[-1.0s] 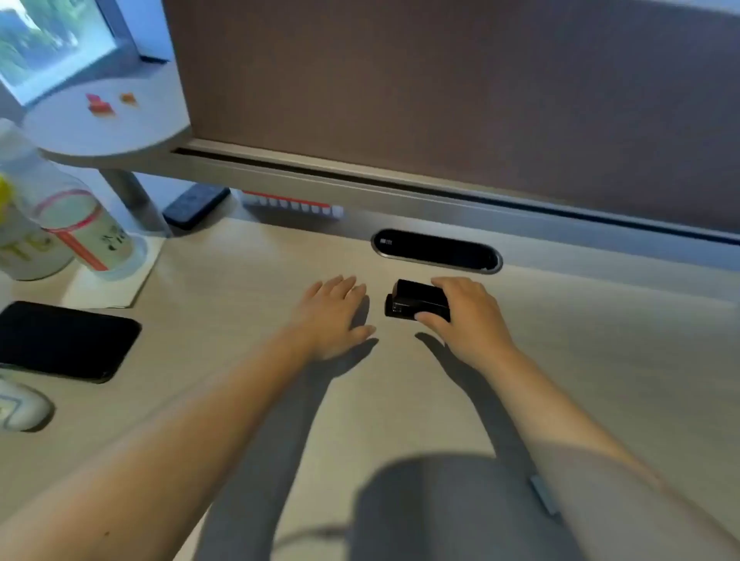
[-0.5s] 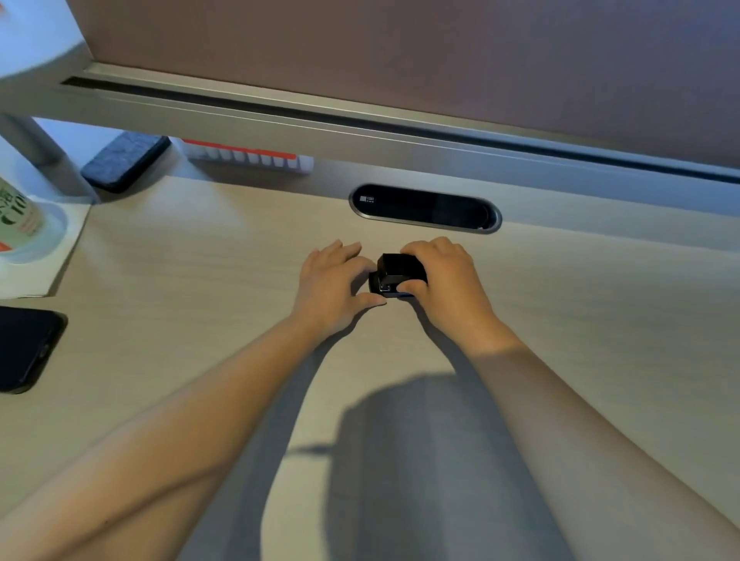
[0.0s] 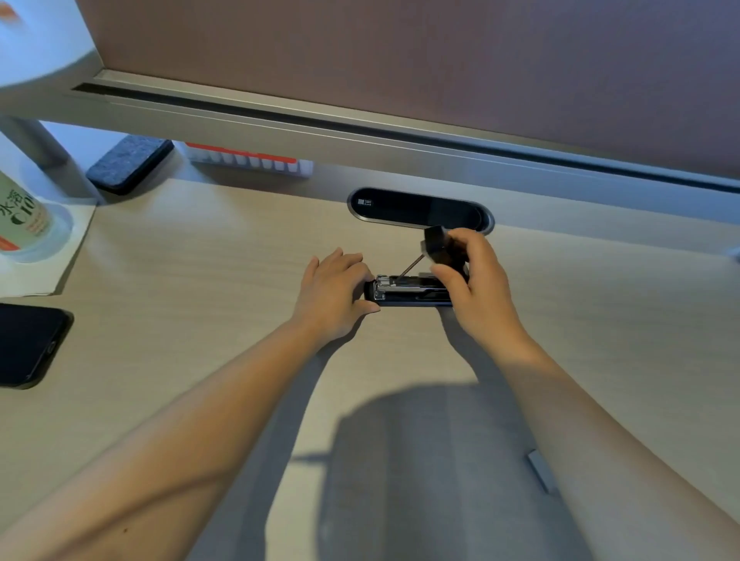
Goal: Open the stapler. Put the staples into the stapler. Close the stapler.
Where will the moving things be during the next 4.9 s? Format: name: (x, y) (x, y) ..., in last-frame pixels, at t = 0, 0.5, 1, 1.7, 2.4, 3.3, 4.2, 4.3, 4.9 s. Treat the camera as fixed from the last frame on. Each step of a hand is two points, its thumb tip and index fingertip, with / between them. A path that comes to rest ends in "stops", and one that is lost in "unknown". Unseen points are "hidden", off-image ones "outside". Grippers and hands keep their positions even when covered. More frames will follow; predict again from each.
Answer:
black stapler: (414, 287) (445, 291) (450, 317) (469, 449) outside outside outside outside outside
strip of silver staples: (541, 471) (541, 471) (541, 471) (522, 529) outside outside hidden hidden hidden
left hand: (378, 303)/(369, 279) (374, 306)/(367, 282) (382, 332)/(369, 310) (388, 460)/(382, 420) outside/(360, 548) outside/(361, 543) outside/(315, 515) outside/(315, 515) outside/(336, 526)
right hand: (433, 259)/(432, 233) (537, 273)/(525, 264) (487, 400)/(522, 358) (517, 543)/(516, 527) outside outside outside outside outside

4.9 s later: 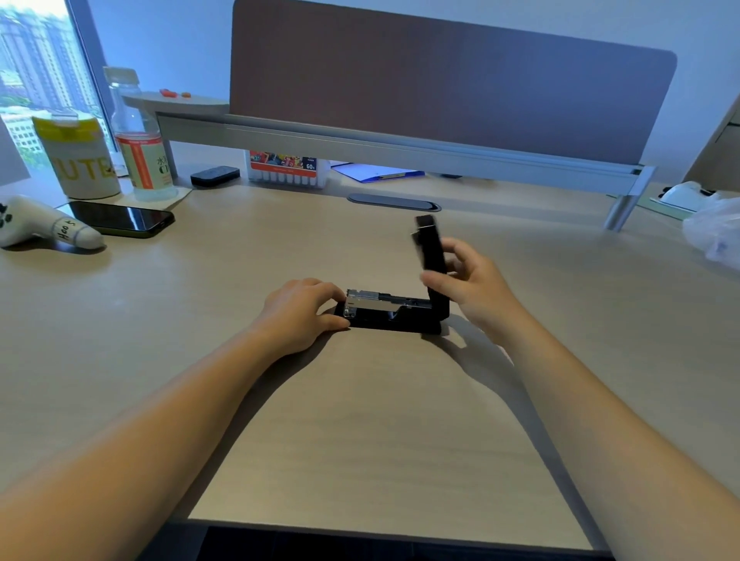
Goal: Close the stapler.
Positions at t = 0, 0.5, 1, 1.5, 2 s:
black stapler: (405, 310) (387, 303) (397, 305) (396, 304) (393, 239)
left hand: (348, 315)/(345, 293) (352, 316)/(345, 280) (357, 319)/(361, 266) (353, 313)/(345, 289) (362, 248)/(355, 238)
right hand: (418, 272)/(418, 247) (383, 299)/(383, 256) (410, 323)/(422, 282) (420, 321)/(426, 289) (412, 252)/(417, 231)

